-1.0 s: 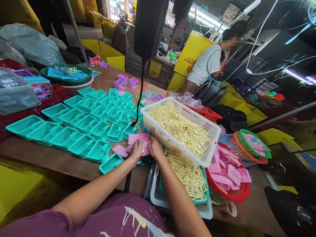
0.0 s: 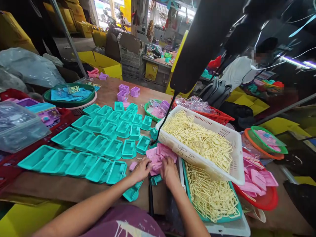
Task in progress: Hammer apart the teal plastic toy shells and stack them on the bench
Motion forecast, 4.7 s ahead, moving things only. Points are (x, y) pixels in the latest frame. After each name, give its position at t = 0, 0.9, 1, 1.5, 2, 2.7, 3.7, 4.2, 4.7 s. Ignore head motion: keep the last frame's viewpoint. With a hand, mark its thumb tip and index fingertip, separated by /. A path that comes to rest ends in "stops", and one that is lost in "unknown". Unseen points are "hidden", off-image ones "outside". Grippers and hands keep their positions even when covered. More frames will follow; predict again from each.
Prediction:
bunch of pink plastic panels: (159, 157) (169, 164) stops
white basket of cream plastic frames: (200, 142) (200, 142) (200, 142) (200, 142) (200, 142) (198, 136) (202, 129) (208, 132) (208, 132)
stack of cream plastic accessory frames: hidden (201, 143) (205, 137) (185, 145) (182, 171) (160, 148) (175, 149) (181, 152) (176, 153)
left hand: (151, 166)/(153, 162) (196, 143)/(193, 140) (210, 135)/(206, 135) (182, 142)/(188, 136) (182, 169)/(188, 165) (160, 148)/(163, 141) (176, 148)/(179, 140) (182, 151)/(184, 143) (178, 153)/(180, 149)
right hand: (162, 168)/(161, 160) (215, 138)/(212, 141) (213, 133)/(209, 135) (220, 193)/(219, 189) (235, 188)/(230, 186) (229, 150)/(227, 147) (247, 137)/(242, 139) (211, 160)/(210, 156) (219, 164)/(213, 159)

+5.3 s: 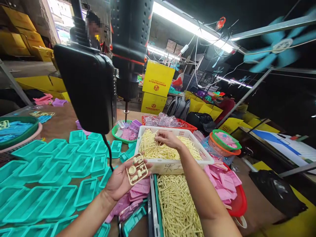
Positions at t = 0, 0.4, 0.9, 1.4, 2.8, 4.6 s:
stack of cream plastic accessory frames: (137, 169) (143, 162) (149, 165) (146, 174) (151, 195) outside
left hand: (135, 163)/(142, 153) (133, 146)/(151, 148) (133, 154)/(152, 150) (139, 159)/(151, 156) (156, 177)/(166, 190) (171, 235)/(170, 230)
right hand: (152, 141)/(155, 143) (166, 146)/(166, 145) (163, 170)/(165, 166) (149, 193)/(144, 187) (200, 185)/(199, 187) outside/(158, 206)

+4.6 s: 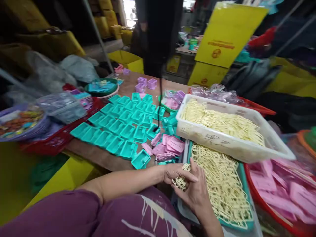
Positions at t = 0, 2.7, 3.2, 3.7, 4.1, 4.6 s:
stack of cream plastic accessory frames: (182, 178) (118, 159) (54, 140) (8, 128) outside outside
round purple basket of colorful toys: (20, 122) hidden (10, 129) (8, 125) (3, 123) (6, 123)
right hand: (174, 180)/(189, 158) (112, 165)/(116, 154) (50, 151)/(45, 140) outside/(4, 126) outside outside

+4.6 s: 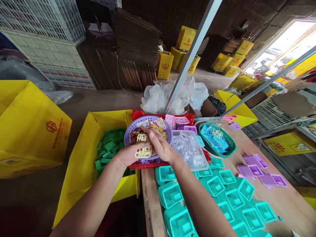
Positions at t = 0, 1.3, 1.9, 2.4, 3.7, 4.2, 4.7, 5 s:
stack of cream plastic accessory frames: (143, 149) (140, 136) (173, 218) (171, 215) (174, 176) (174, 192) (172, 191) (169, 195)
small packet of colorful toy parts: hidden hidden (173, 196) (177, 223) hidden hidden (173, 196) (174, 196)
left hand: (149, 143)/(153, 141) (141, 136)/(146, 128) outside (172, 227)/(176, 217) (165, 182)/(165, 166) (166, 200)/(171, 191) (168, 197)/(169, 197) (165, 199)/(164, 200)

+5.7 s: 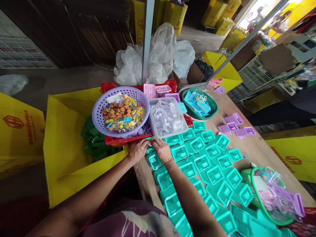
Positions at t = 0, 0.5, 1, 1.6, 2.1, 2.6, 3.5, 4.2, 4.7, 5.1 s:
left hand: (148, 146)/(150, 143) (148, 147)/(151, 144) (149, 147)/(150, 144) (146, 144)/(148, 142) (148, 150)/(155, 146) (126, 127)/(123, 122) (110, 103)/(111, 104) (120, 97)/(121, 96) (196, 202)/(206, 212) outside
right hand: (153, 147)/(150, 142) (153, 148)/(151, 142) (154, 145)/(153, 143) (155, 144)/(154, 141) (153, 148)/(149, 148) (136, 116)/(134, 112) (124, 112)/(125, 110) (145, 111)/(144, 106) (189, 188)/(189, 186) outside

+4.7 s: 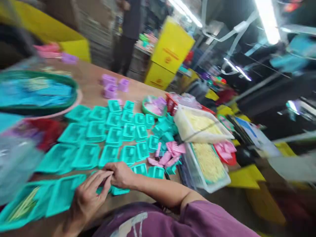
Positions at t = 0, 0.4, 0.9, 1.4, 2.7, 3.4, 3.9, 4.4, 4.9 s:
stack of cream plastic lattice frames: hidden hidden hidden (221, 151) (222, 134) (210, 151) (202, 157) (203, 155) (211, 140)
left hand: (110, 179)/(118, 175) (199, 166)/(202, 165) (219, 151)/(214, 149) (224, 144)/(216, 146) (223, 128)/(223, 125) unknown
right hand: (107, 174)/(104, 174) (209, 162)/(209, 157) (225, 150)/(219, 151) (228, 150)/(225, 147) (234, 135)/(228, 134) (220, 151)/(211, 148) unknown

